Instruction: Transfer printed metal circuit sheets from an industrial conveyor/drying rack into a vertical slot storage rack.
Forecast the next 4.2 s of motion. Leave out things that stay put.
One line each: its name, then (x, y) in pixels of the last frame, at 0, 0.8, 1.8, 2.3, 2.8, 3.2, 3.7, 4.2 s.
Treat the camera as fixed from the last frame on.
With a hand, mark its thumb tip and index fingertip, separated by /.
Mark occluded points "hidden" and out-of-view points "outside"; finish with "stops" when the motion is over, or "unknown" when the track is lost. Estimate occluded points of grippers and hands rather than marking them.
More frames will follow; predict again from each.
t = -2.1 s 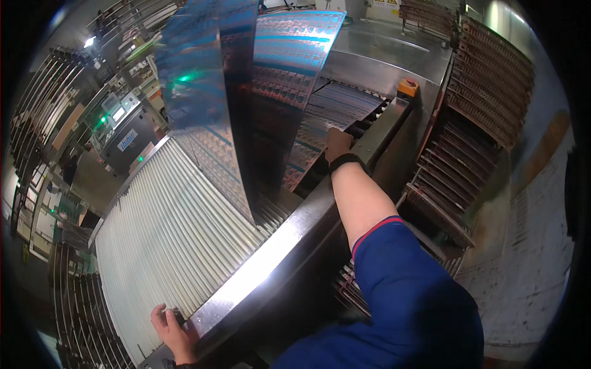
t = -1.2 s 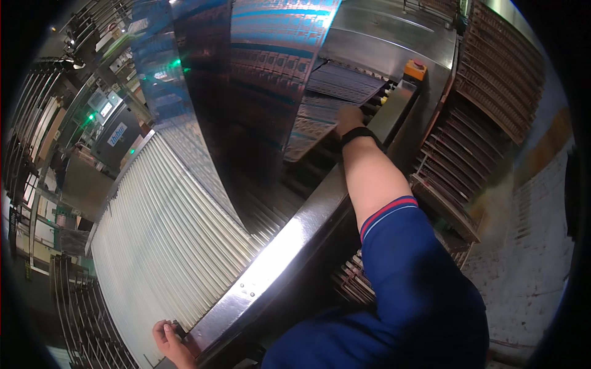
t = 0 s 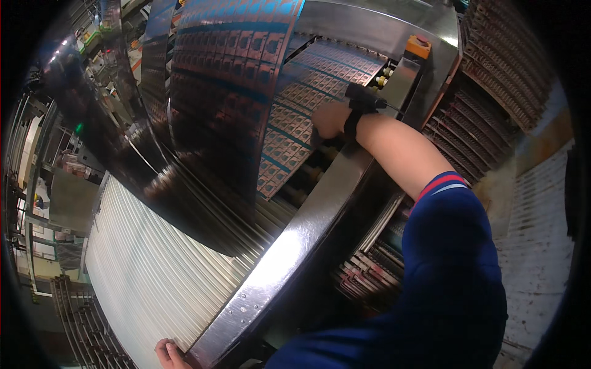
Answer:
stack of copper and blue circuit sheets: (199, 111) (199, 111) (199, 111) (199, 111) (199, 111) (199, 111) (199, 111) (178, 134)
right hand: (323, 131)/(324, 127) (311, 147)/(301, 138) (328, 136)/(314, 116) (314, 136)/(303, 123) (334, 124)/(324, 109) (322, 136)/(324, 126) (319, 100)/(314, 97) (372, 34)/(357, 23)

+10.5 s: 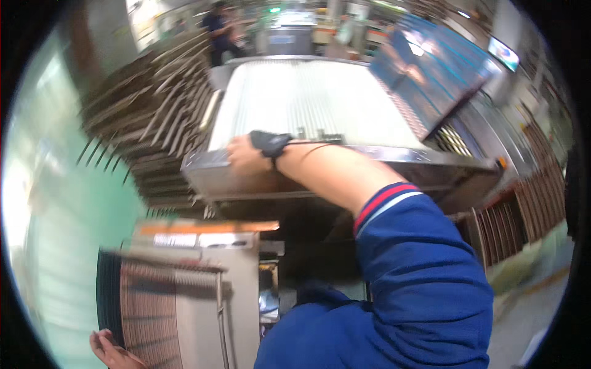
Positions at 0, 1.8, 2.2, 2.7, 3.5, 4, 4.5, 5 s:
stack of copper and blue circuit sheets: (137, 309) (127, 324) stops
stack of copper and blue circuit sheets: (434, 74) (350, 90) (245, 211) (120, 345) (92, 343) (97, 354) (102, 357) (104, 340)
left hand: (100, 345)/(94, 336) (239, 219)/(244, 204) (173, 363)/(168, 344) outside outside outside unknown
right hand: (240, 169)/(239, 168) (427, 37)/(423, 31) (354, 35)/(319, 20) (170, 139)/(170, 145) (135, 176)/(127, 173) (131, 229)/(127, 227) (127, 247)/(126, 241) (140, 251)/(138, 246)

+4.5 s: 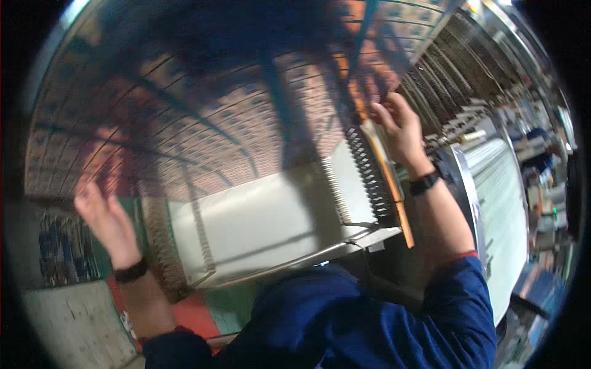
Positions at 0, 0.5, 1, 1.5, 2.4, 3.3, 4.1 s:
stack of copper and blue circuit sheets: (222, 101) (245, 102) (226, 100) (260, 107) (255, 138) (264, 163) (262, 162)
left hand: (88, 186)/(89, 179) (99, 181)/(100, 170) (107, 185)/(106, 176) (108, 189)/(105, 178) (121, 195)/(113, 183) (126, 201)/(123, 183) (121, 203)/(123, 183)
right hand: (373, 107)/(376, 103) (363, 119)/(364, 114) (386, 127)/(389, 116) (366, 133)/(370, 128) (371, 137)/(373, 130) (470, 194)/(477, 188) (470, 194)/(478, 188)

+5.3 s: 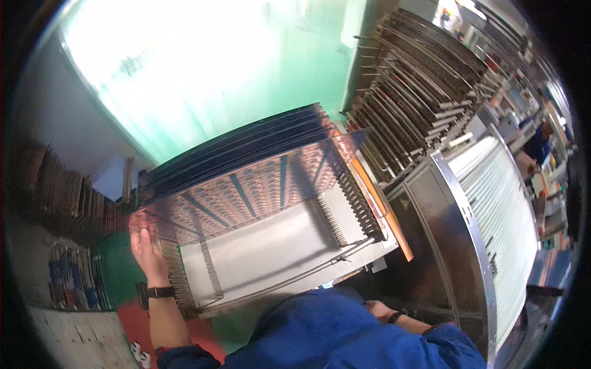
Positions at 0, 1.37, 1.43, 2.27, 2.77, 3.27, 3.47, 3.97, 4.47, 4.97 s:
right hand: (359, 312)/(359, 308) (390, 320)/(386, 319) (390, 317)/(387, 316) (359, 315)/(361, 311) (369, 311)/(366, 306) (375, 314)/(372, 309) (375, 315)/(371, 310) (378, 317)/(375, 312) (377, 323)/(374, 317) (373, 327)/(366, 318)

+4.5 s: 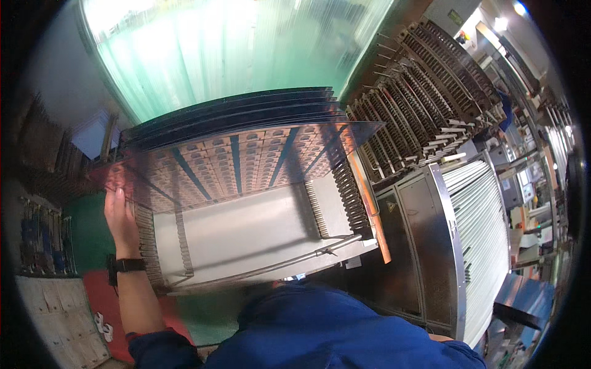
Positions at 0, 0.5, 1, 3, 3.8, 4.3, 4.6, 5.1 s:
stack of copper and blue circuit sheets: (238, 163) (253, 160) (238, 158) (319, 156) hidden hidden hidden hidden
left hand: (117, 188)/(120, 175) (118, 183)/(124, 165) (80, 158)/(96, 141) (288, 97)/(292, 91) (469, 224)/(467, 223) (461, 264)/(462, 259) (461, 263)/(460, 258) (461, 271)/(463, 266)
right hand: (353, 321)/(349, 314) (346, 325)/(339, 315) (403, 126)/(394, 115) (474, 293)/(473, 290) outside (517, 334)/(510, 343) (524, 331)/(522, 329) (538, 300)/(534, 306)

